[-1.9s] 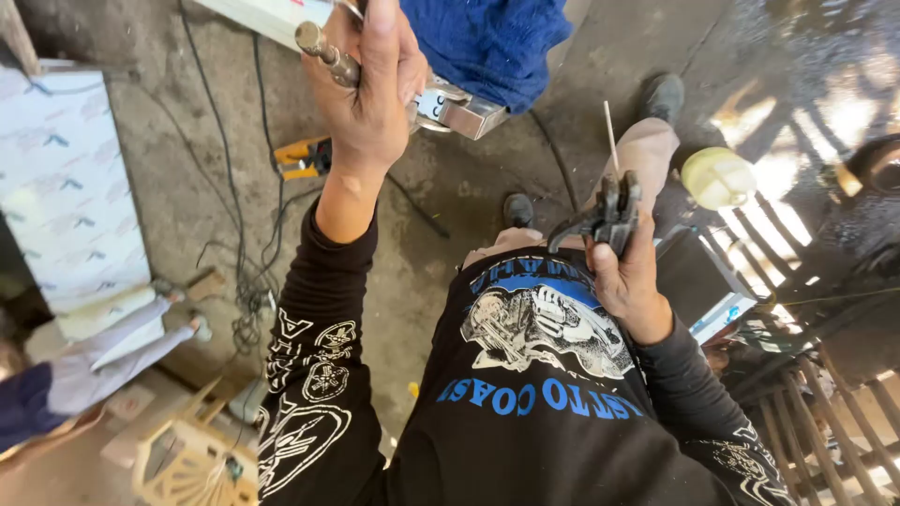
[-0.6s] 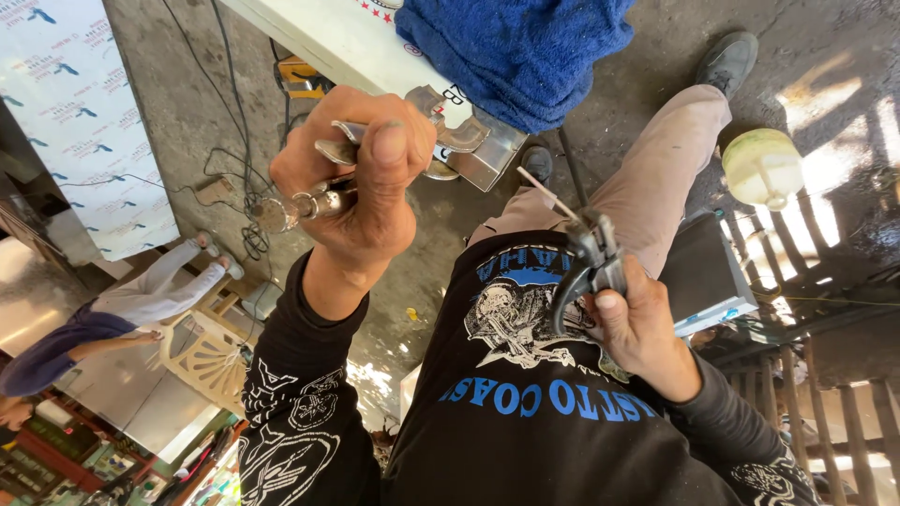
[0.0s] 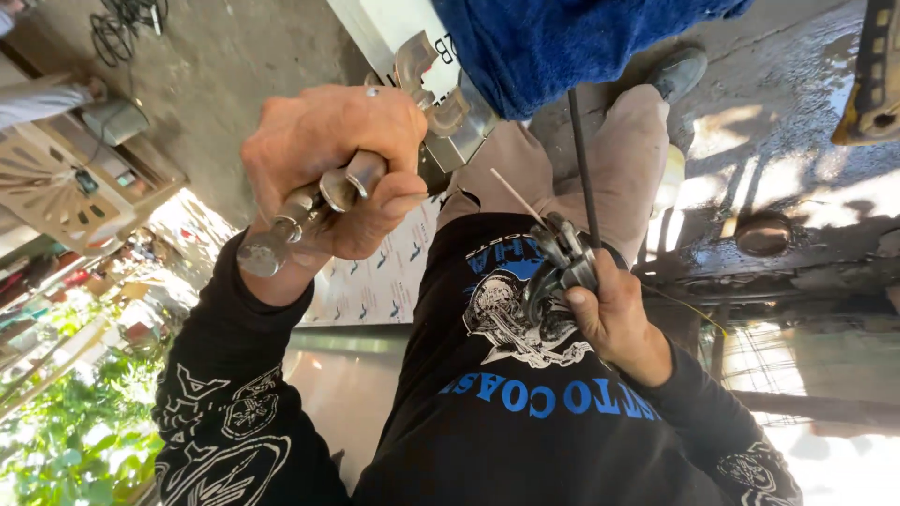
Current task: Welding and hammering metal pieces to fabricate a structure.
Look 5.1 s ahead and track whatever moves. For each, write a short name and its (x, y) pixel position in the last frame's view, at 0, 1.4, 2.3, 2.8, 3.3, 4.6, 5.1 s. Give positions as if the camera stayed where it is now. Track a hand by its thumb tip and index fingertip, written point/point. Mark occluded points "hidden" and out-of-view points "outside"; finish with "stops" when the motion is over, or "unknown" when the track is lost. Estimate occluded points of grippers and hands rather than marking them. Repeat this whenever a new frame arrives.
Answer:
black electrode holder with welding rod: (570, 261) (565, 255) (560, 252) (570, 244) stops
left hand: (426, 183)/(401, 168) (441, 189)/(409, 177) (436, 195)/(407, 182) (432, 200)/(407, 182) (437, 204)/(408, 185) stops
right hand: (571, 289)/(577, 270) (567, 288)/(564, 269) (563, 286)/(562, 272) (578, 281)/(566, 264) (593, 274)/(574, 280) stops

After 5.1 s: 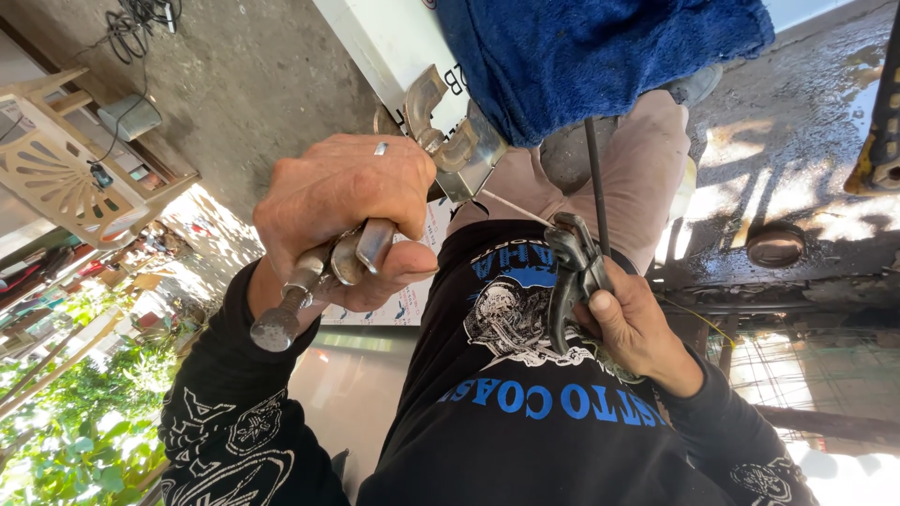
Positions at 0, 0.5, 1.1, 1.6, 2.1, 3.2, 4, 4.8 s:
black electrode holder with welding rod: (577, 260) (585, 261) (541, 259) (538, 311) (527, 315) (586, 268) (586, 245) (587, 250)
left hand: (443, 262)/(411, 228) (442, 259)/(413, 224) (442, 224)/(415, 218) unknown
right hand: (597, 297)/(578, 298) (601, 300)/(588, 305) (539, 297)/(533, 288) (522, 341)/(518, 294) (464, 324)/(520, 320) (540, 338)/(571, 243) (559, 334)/(564, 240) (561, 334)/(568, 247)

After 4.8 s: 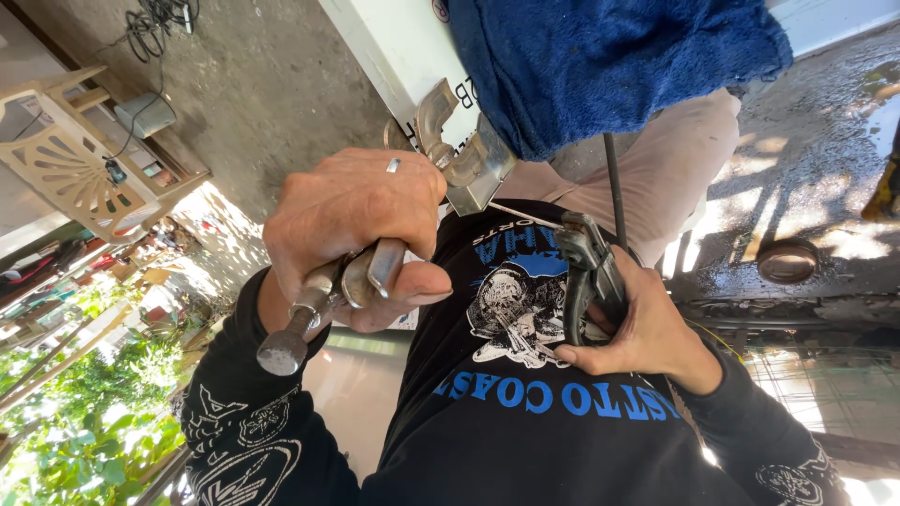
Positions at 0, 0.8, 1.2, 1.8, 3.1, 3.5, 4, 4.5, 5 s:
black electrode holder with welding rod: (593, 264) (593, 266) (588, 265) (594, 270) (585, 276) (585, 276) (589, 275) (586, 274) (591, 286)
right hand: (564, 350)/(573, 260) (562, 350)/(578, 270) (560, 351)/(574, 275) (562, 352)/(584, 282) (556, 355)/(583, 286) (553, 353)/(577, 284) (557, 355)/(570, 268) (554, 353)/(582, 283) (544, 358)/(575, 277)

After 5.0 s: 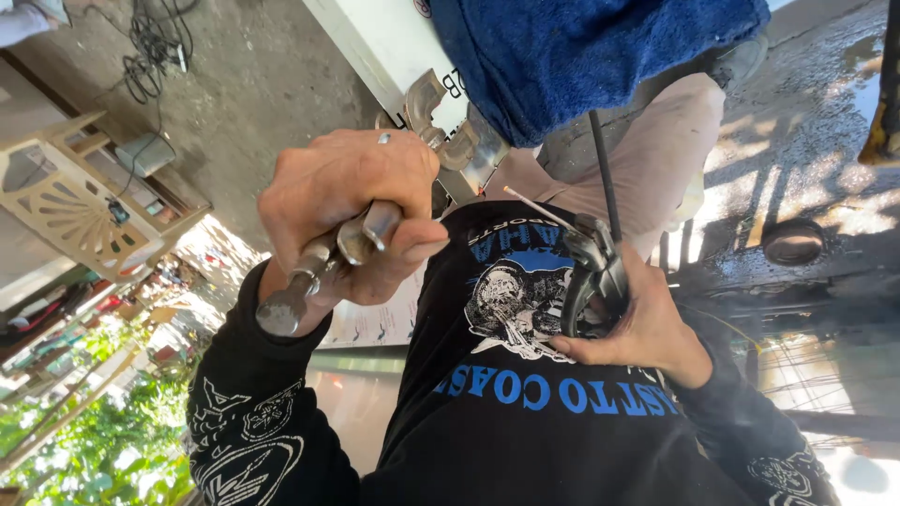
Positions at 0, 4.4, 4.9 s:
black electrode holder with welding rod: (598, 264) hidden (295, 158)
hammer with worn yellow handle: (885, 105) (508, 265) (496, 256)
right hand: (557, 342)/(581, 258) (481, 206)/(471, 220) (480, 206)/(471, 219)

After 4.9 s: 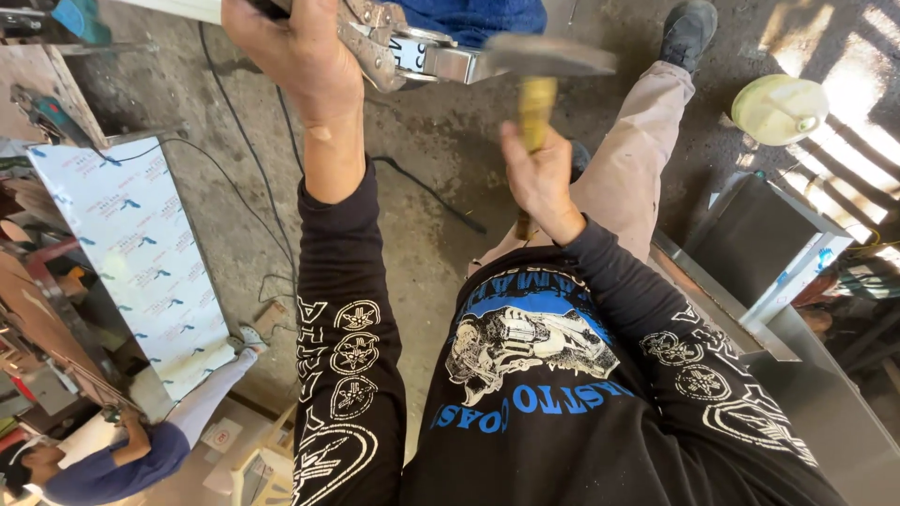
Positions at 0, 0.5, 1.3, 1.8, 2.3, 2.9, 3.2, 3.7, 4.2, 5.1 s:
black electrode holder with welding rod: (270, 7) outside outside (168, 73) (506, 119) outside outside outside (600, 16) (598, 16)
hammer with worn yellow handle: (536, 103) (528, 107) outside hidden hidden outside stops
left hand: outside/(290, 22) outside outside (190, 90)/(266, 87) (511, 167)/(470, 153) outside outside outside outside outside
right hand: (516, 125)/(521, 149) (502, 131)/(508, 151) outside outside (488, 219)/(476, 160) outside outside/(638, 10) outside/(646, 18) outside/(652, 31) outside/(644, 35)

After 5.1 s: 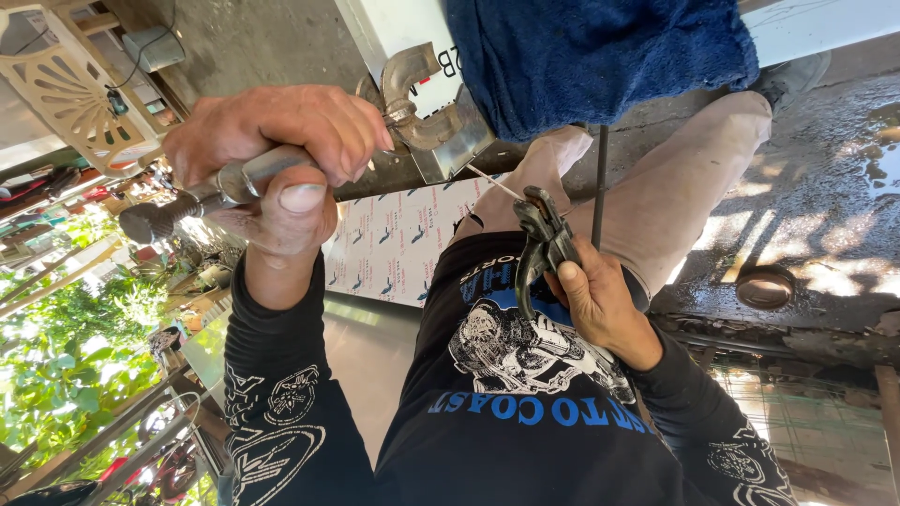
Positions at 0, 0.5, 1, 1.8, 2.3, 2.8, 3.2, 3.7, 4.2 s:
black electrode holder with welding rod: (548, 235) (546, 231) (555, 234) (558, 221) (560, 226) (562, 222) (568, 228) (550, 326) (498, 333)
left hand: (304, 204)/(332, 174) (305, 204)/(329, 174) (299, 199)/(329, 170) (294, 203)/(326, 173) (293, 211)/(330, 178) (294, 203)/(327, 176) (302, 203)/(330, 179) (310, 198)/(329, 168) (382, 148)/(394, 139)
right hand: (564, 270)/(553, 270) (564, 268)/(553, 269) (573, 267)/(556, 256) (569, 249)/(558, 249) (567, 252)/(559, 246) (573, 253)/(557, 245) (578, 264)/(558, 249) (531, 353)/(519, 309) (485, 357)/(489, 316)

